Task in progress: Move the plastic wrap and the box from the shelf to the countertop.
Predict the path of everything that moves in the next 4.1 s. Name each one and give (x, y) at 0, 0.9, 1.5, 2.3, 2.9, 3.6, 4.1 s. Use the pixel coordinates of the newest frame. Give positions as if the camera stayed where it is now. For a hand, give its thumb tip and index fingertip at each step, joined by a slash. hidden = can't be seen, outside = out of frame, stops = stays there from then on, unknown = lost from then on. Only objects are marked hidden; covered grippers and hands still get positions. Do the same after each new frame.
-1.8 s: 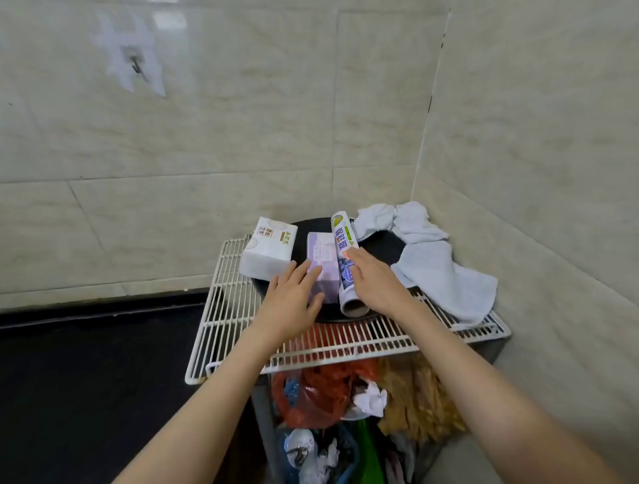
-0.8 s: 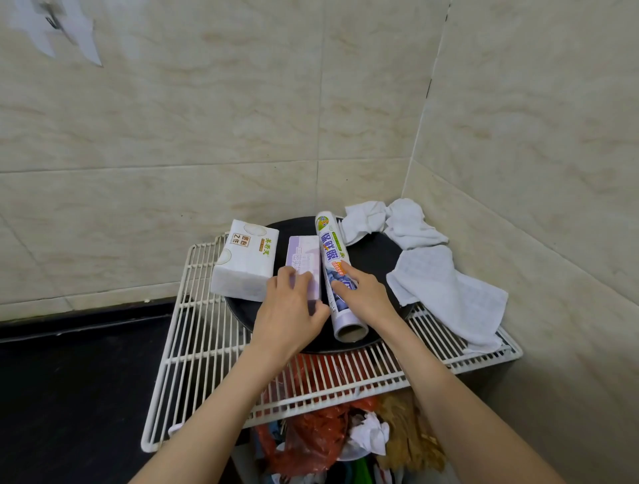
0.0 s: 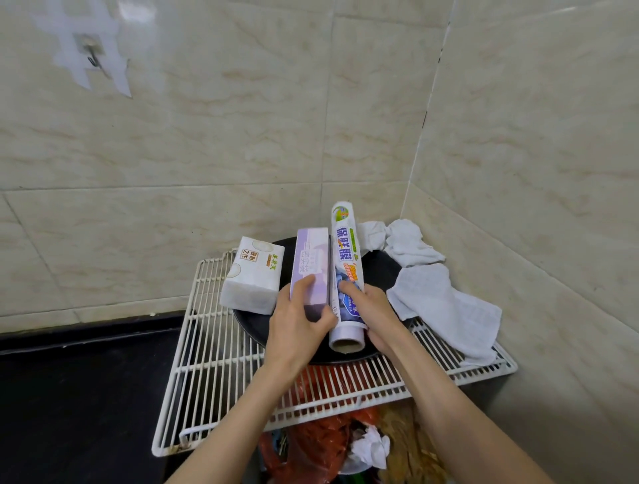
purple cardboard box: (312, 269) outside hidden hidden hidden outside outside
thick plastic wrap roll: (345, 277) outside hidden hidden outside outside outside
printed paper sleeve of the plastic wrap: (345, 271) outside hidden hidden hidden outside outside
left hand: (330, 304)/(312, 271) outside unknown
right hand: (337, 284)/(335, 285) outside unknown

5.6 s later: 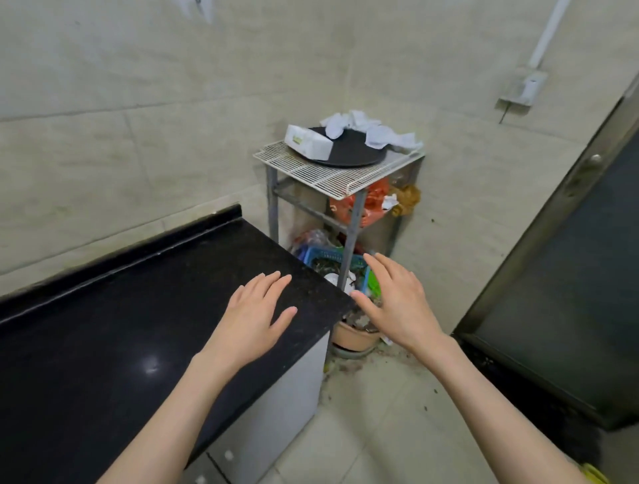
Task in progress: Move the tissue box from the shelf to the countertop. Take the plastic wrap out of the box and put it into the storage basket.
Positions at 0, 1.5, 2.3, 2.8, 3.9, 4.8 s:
white tissue pack: (309, 143) (290, 138) outside outside hidden hidden
left hand: (293, 306)/(287, 271) (288, 175)/(269, 152) outside unknown
right hand: (351, 288)/(365, 251) (305, 147)/(298, 117) outside unknown

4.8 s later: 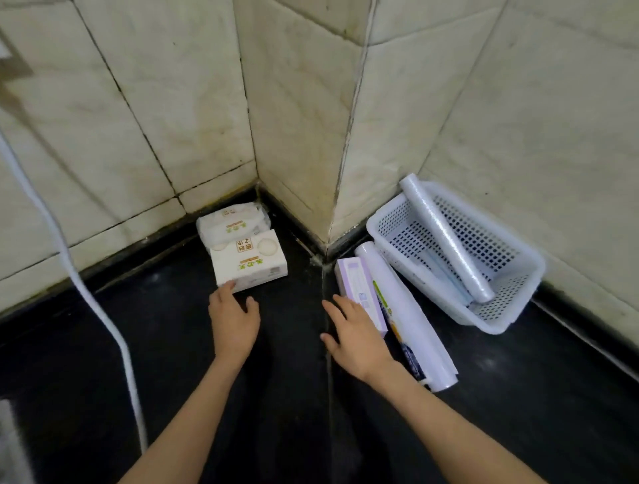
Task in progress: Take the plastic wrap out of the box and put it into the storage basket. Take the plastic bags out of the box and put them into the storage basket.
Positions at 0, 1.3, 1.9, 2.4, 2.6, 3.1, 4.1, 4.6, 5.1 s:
purple cardboard box: (360, 294) (360, 294) (360, 294) (360, 294) (360, 294) (360, 294) (362, 298) (380, 328) (452, 360)
thick plastic wrap roll: (405, 314) (543, 324) outside (544, 269) (464, 229) (439, 222) (454, 232) stops
printed paper sleeve of the plastic wrap: (403, 319) (434, 317) (596, 384) (628, 400) stops
left hand: (249, 297)/(232, 279) (440, 345)/(442, 343) outside (476, 294)/(482, 283) (433, 292)/(436, 281) (433, 283)/(431, 276) (391, 304)/(377, 267) (393, 341)/(375, 300) (456, 366)/(431, 315)
right hand: (321, 330)/(323, 293) (538, 408)/(560, 381) outside (567, 340)/(564, 320) (483, 281)/(483, 266) (474, 267)/(485, 246) (461, 285)/(469, 266) (430, 341)/(430, 332) (456, 358)/(455, 336)

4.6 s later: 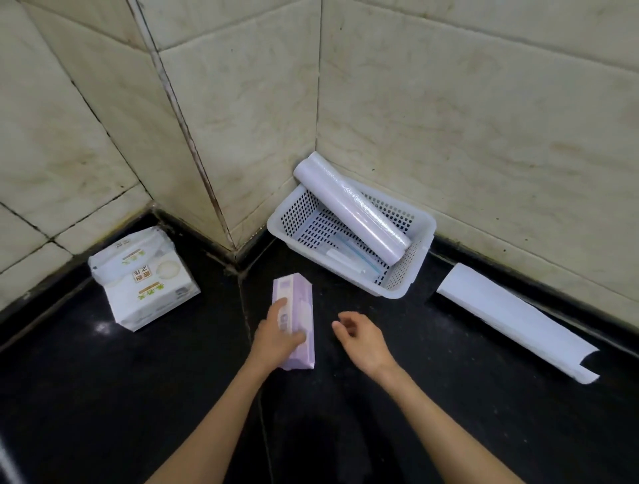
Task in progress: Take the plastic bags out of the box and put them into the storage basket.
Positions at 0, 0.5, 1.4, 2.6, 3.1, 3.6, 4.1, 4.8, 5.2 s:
purple cardboard box: (295, 320) (347, 334) (361, 329) (382, 341) (389, 350) (396, 353) (394, 350) (399, 345) (449, 359)
bundle of clear plastic bags: hidden hidden hidden hidden (358, 337) (363, 353) (363, 349) (358, 345) (325, 332)
left hand: (304, 331)/(283, 295) (336, 340)/(319, 297) (351, 331)/(346, 283) (349, 344)/(372, 341) (368, 362)/(370, 315) (380, 369)/(379, 329) (357, 347)/(358, 343) (351, 346)/(354, 337) (295, 319)/(298, 322)
right hand: (333, 321)/(337, 312) (341, 332)/(346, 311) (360, 358)/(375, 307) (377, 372)/(392, 318) (381, 380)/(390, 333) (389, 380)/(397, 339) (386, 379)/(395, 336) (398, 375)/(406, 329) (435, 364)/(455, 334)

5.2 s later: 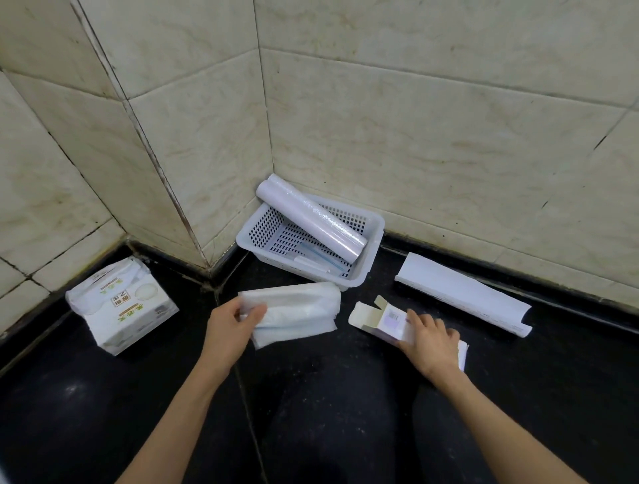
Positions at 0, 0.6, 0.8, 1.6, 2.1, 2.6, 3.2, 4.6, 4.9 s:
purple cardboard box: (409, 332) (447, 317) stops
bundle of clear plastic bags: (292, 312) (325, 311) (330, 324) (308, 316) (289, 278) (332, 239) (347, 232) (346, 235) (332, 254)
left hand: (264, 305)/(267, 307) (299, 297)/(304, 294) (316, 304)/(318, 305) (306, 304)/(304, 293) (291, 268)/(294, 265) (300, 235)/(303, 233) (321, 274)/(328, 259) (304, 260)/(310, 262) (301, 255)/(303, 244)
right hand: (396, 336)/(410, 308) (408, 286)/(409, 276) (338, 325)/(336, 290) (319, 306)/(322, 286) (298, 283)/(289, 267) (328, 234)/(331, 236) (345, 228)/(347, 226) (344, 231)/(345, 228) (330, 245)/(333, 240)

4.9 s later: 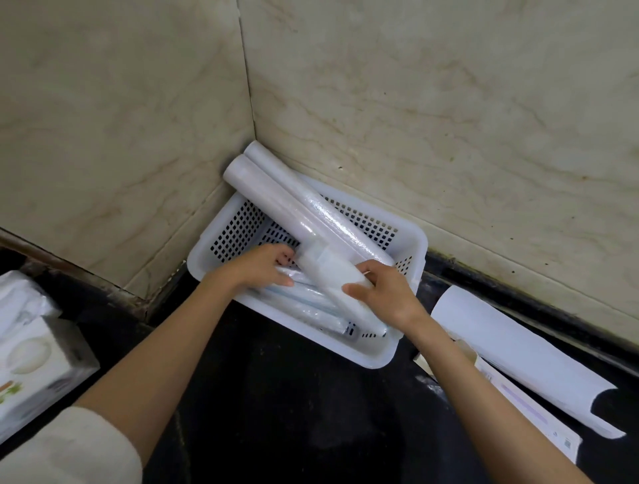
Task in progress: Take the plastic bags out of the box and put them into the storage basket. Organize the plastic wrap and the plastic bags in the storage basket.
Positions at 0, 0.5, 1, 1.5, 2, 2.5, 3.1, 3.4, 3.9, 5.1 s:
thick plastic wrap roll: (292, 212) (292, 212) (292, 212) (292, 212) (292, 212) (292, 212) (292, 212) (292, 212) (306, 233) (296, 198)
white tissue pack: (40, 369) (40, 369) (40, 369) (40, 369) (49, 364) outside outside stops
bundle of clear plastic bags: (340, 285) (296, 291) (294, 290) (309, 300) stops
thin plastic wrap roll: (319, 205) (319, 205) (319, 205) (319, 205) (319, 205) (319, 205) (319, 205) (319, 205) (313, 202) (307, 186)
left hand: (293, 285)/(298, 259) (266, 268)/(277, 267) (229, 310)/(236, 274) (12, 483)/outside (28, 408)/outside outside (55, 430)/(47, 368) (202, 373)/(202, 317) (297, 251)/(313, 217) (284, 222)/(289, 194)
right hand: (342, 283)/(346, 272) (314, 297)/(319, 274) (294, 309)/(297, 277) (116, 439)/(113, 380) (111, 449)/(100, 365) (113, 446)/(99, 365) (133, 430)/(120, 365) (275, 356)/(273, 298) (358, 243)/(358, 223) (335, 248)/(344, 225)

